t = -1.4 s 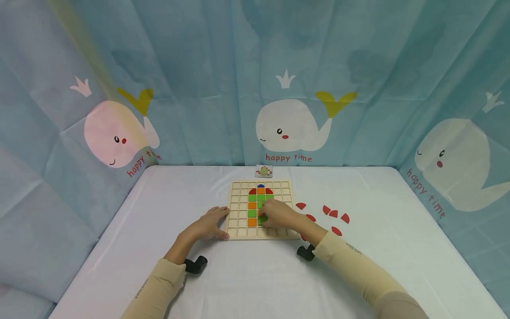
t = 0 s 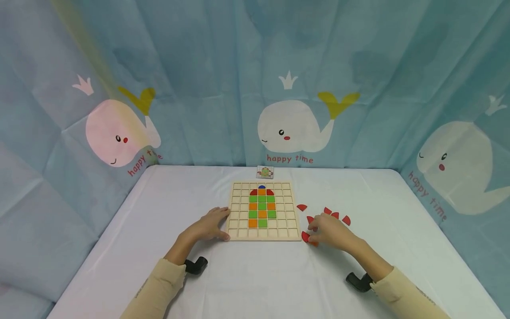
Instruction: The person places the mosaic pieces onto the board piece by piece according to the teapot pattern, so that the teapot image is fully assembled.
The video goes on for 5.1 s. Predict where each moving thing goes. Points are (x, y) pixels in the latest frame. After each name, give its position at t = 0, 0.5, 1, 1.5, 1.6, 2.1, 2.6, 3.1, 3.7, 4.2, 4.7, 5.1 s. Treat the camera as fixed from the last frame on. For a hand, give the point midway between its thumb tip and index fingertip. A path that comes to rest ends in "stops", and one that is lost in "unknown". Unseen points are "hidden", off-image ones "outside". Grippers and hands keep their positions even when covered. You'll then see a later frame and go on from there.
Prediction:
orange square tile: hidden (313, 238) (313, 238) (313, 238) (313, 238) (313, 237) (313, 237) (306, 227) (281, 221) (272, 222) stops
right hand: (305, 239) (310, 244) (309, 242) (309, 242) (309, 242) (310, 242) (310, 243) (302, 232) (276, 226) (268, 227) (267, 227) (269, 223)

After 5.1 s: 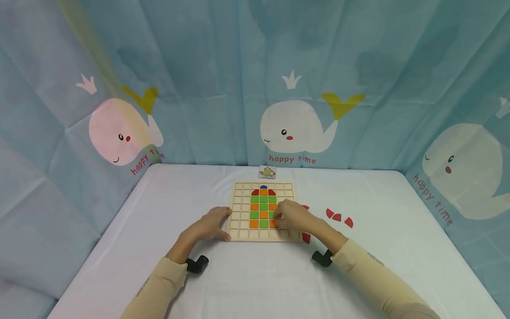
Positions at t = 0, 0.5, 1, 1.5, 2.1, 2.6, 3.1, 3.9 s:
red quarter-circle tile: (306, 207) (305, 208) (303, 208) (303, 208) (304, 205) (291, 202) (274, 198) (246, 202)
right hand: (269, 224) (293, 208) (299, 210) (299, 212) (299, 209) (286, 205) (268, 202) (241, 205)

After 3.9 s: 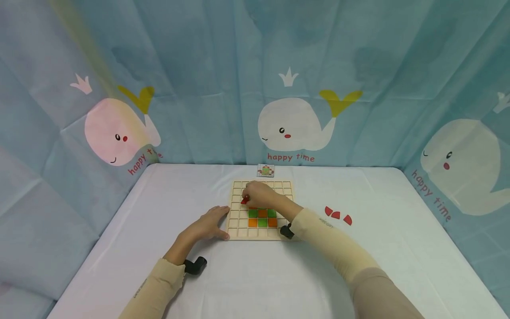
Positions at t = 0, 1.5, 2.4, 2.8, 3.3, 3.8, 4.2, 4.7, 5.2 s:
red quarter-circle tile: (312, 219) (312, 219) (312, 219) (311, 218) (311, 218) (311, 219) (308, 214) (295, 207) (278, 202)
right hand: (239, 204) (245, 199) (298, 213) (305, 222) (306, 222) (306, 222) (303, 218) (289, 211) (271, 207)

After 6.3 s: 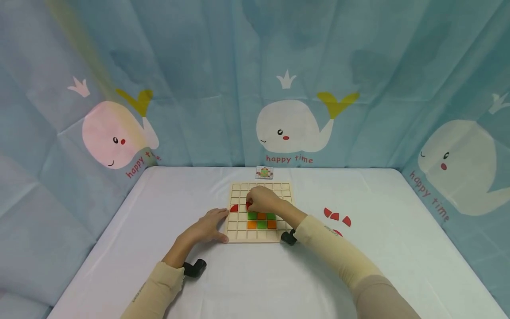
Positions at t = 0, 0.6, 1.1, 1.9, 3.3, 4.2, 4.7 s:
right hand: (242, 209) (240, 209) (236, 211) (260, 198) (299, 241) (301, 239) (298, 234)

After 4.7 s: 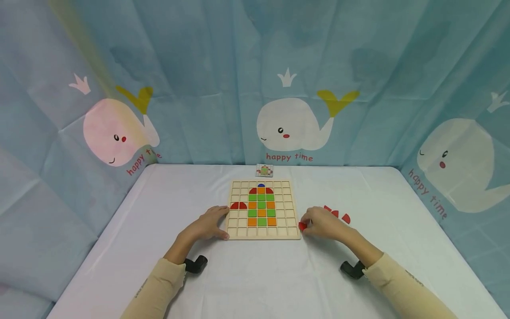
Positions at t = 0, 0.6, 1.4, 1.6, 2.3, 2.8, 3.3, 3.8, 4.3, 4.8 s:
red quarter-circle tile: (303, 226) (294, 220) (279, 211) (273, 209) (256, 206) (246, 209) (242, 211) stops
right hand: (298, 231) (289, 225) (272, 215) (267, 214) (250, 212) (239, 213) (236, 215) (236, 216) (245, 206) (281, 197)

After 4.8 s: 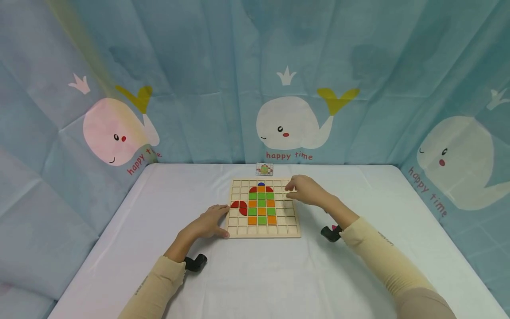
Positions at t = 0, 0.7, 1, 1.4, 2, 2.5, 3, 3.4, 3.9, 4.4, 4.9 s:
red quarter-circle tile: (327, 208) (327, 208) (326, 207) (325, 207) (323, 206) (322, 207) (323, 207) (319, 206) (311, 200) (300, 196) (288, 194)
right hand: (281, 196) (318, 207) (321, 209) (321, 210) (318, 211) (318, 211) (317, 211) (314, 209) (305, 204) (294, 200) (281, 198)

